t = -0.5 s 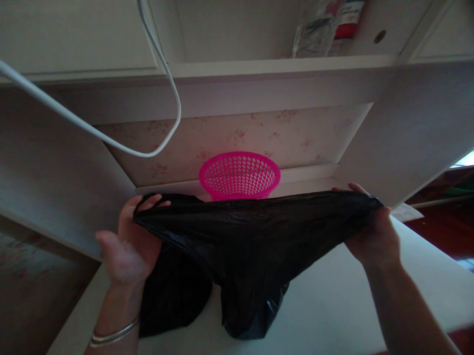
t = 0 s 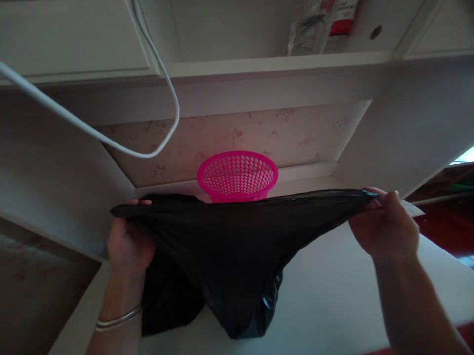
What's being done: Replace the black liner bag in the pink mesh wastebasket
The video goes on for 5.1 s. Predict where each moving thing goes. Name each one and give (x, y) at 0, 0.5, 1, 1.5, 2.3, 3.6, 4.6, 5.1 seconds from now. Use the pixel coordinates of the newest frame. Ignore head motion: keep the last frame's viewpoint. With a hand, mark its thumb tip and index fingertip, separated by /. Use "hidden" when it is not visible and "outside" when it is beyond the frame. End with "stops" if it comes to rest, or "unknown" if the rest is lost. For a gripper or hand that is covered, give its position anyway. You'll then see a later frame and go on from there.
filled black trash bag: (241, 256) (242, 256) (247, 275) (247, 290) (251, 292) (246, 294) (249, 296) (251, 300)
left hand: (122, 206)/(137, 204) (176, 231)/(183, 218) (217, 243)/(220, 219) (238, 235)/(230, 239) (252, 244)/(243, 233) (251, 272)/(249, 280) (250, 257)/(250, 258) (245, 278)/(254, 271)
right hand: (384, 192)/(365, 189) (307, 222)/(292, 204) (294, 246)/(265, 223) (257, 256)/(257, 276) (251, 264)/(247, 256) (265, 254)/(261, 239) (250, 278)/(252, 279) (258, 270)/(247, 256)

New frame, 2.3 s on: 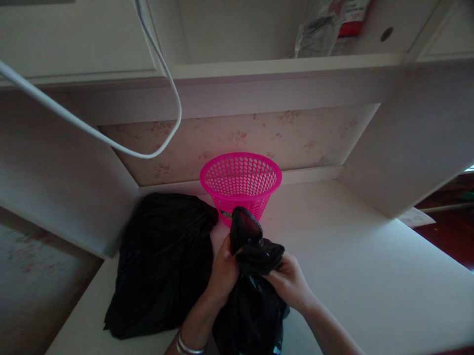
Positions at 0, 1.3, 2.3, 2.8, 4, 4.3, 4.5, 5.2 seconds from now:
filled black trash bag: (252, 296) (246, 298) (249, 301) (251, 304) (248, 305) (253, 307) stops
left hand: (254, 247)/(245, 235) (252, 275)/(249, 283) (251, 261)/(252, 261) (245, 281)/(255, 275) (250, 279)/(254, 277) (255, 290)/(258, 289) (251, 290)/(257, 290) (259, 289)/(263, 291)
right hand: (252, 267)/(248, 259) (267, 258)/(262, 242) (251, 281)/(253, 282) (259, 273)/(248, 259) (259, 277)/(250, 248) (256, 260)/(250, 264) (255, 257)/(253, 262) (265, 258)/(260, 268)

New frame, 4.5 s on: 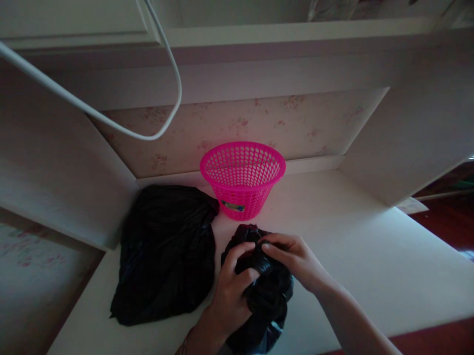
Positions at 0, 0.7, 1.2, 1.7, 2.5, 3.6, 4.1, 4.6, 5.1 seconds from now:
filled black trash bag: (259, 293) (262, 295) (262, 288) (262, 285) (264, 281) (273, 279) (357, 240) (340, 227) (342, 227)
left hand: (257, 278)/(263, 279) (265, 278)/(269, 279) (261, 281)/(270, 279) (257, 275)/(268, 273) (266, 322)/(274, 312) (284, 303)/(298, 272) (256, 311)/(260, 292) (248, 312)/(250, 297) (144, 241)/(135, 237)
right hand: (260, 246)/(258, 252) (271, 247)/(265, 257) (275, 226)/(282, 228) (267, 229)/(258, 237) (275, 200)/(272, 207) (281, 268)/(267, 257) (362, 224)/(348, 209) (330, 206)/(336, 194) (270, 239)/(268, 229)

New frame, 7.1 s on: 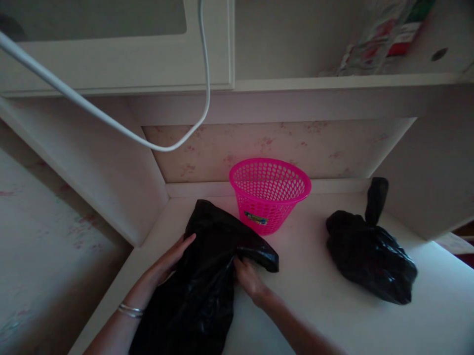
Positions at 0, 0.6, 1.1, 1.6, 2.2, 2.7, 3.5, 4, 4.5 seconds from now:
pink mesh wastebasket: (267, 194) (267, 194) (273, 194) (281, 234) (283, 238) (283, 238) hidden hidden hidden
empty black liner bag: (201, 278) (203, 265) (216, 218) (257, 159) (284, 201) (279, 186) (287, 222) (281, 227) (276, 230)
left hand: (195, 235)/(198, 236) (191, 260)/(195, 262) (188, 166)/(194, 155) (280, 169)/(270, 153) (255, 202)/(257, 198) (208, 152)/(225, 158) (221, 212)/(218, 191) (221, 240)/(222, 205) (231, 184)/(226, 183)
right hand: (230, 252)/(224, 251) (265, 229)/(260, 223) (282, 214)/(278, 210) (296, 271)/(287, 261) (311, 163)/(316, 188) (333, 162)/(346, 175) (351, 243)/(324, 195) (343, 219)/(321, 206) (312, 184)/(303, 184)

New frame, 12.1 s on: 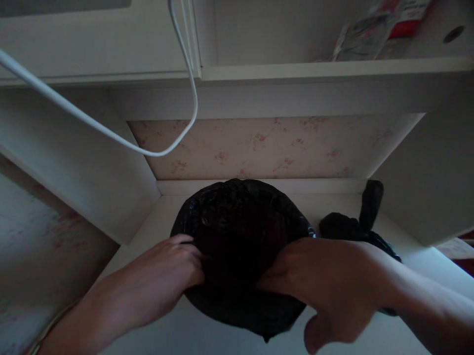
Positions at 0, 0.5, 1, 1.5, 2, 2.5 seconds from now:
empty black liner bag: (241, 254) (235, 248) (229, 250) (226, 240) (228, 236) (229, 242)

